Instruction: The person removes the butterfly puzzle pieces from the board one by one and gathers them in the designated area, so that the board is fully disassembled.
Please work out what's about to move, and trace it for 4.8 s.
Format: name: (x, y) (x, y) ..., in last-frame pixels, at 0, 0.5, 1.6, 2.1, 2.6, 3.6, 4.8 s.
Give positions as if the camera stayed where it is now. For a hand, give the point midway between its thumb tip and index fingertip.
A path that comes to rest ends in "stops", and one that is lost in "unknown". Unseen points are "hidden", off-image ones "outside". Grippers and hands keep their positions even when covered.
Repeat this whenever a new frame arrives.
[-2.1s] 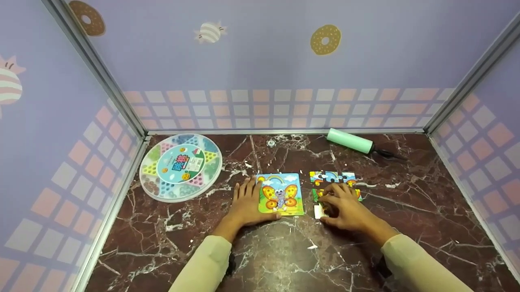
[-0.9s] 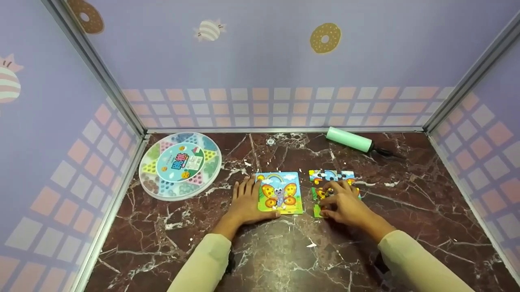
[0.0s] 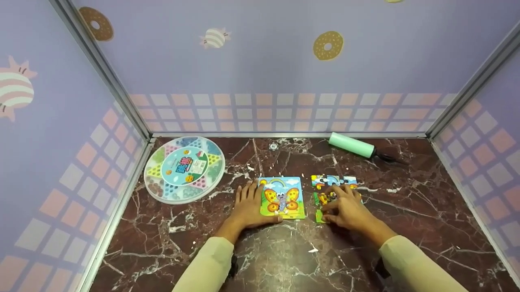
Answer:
right hand: (317, 210) (316, 210) (274, 207) (274, 207) (274, 209) (276, 209) (271, 206)

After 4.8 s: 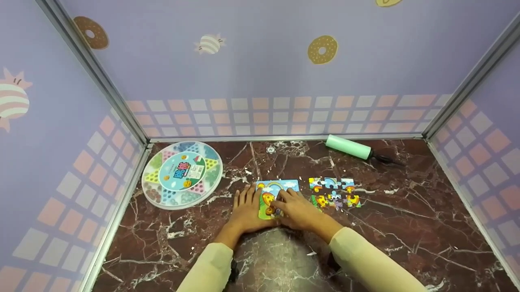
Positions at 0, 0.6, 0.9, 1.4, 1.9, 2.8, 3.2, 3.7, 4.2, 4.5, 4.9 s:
orange wing puzzle piece: (273, 212) (276, 209) (289, 209) (309, 205) (327, 211) (328, 218) (328, 218) (328, 218) (327, 218) hidden hidden
right hand: (269, 210) (284, 209) (293, 210) (311, 206) (329, 211) (337, 220) (336, 220) (335, 219) (328, 215) (306, 208) (289, 208)

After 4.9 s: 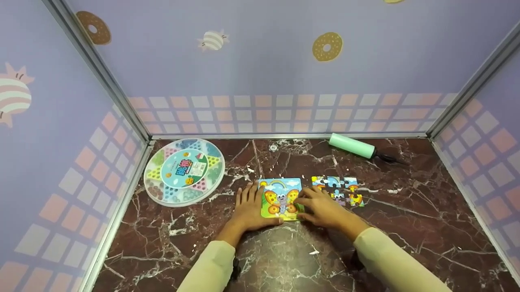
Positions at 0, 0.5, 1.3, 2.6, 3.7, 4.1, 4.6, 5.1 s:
purple and orange puzzle piece: (288, 213) (289, 213) (289, 213) (289, 212) (290, 212) (297, 210) (320, 209) (343, 213)
right hand: (292, 206) (287, 207) (288, 208) (285, 207) (287, 207) (294, 207) (314, 205) (339, 206)

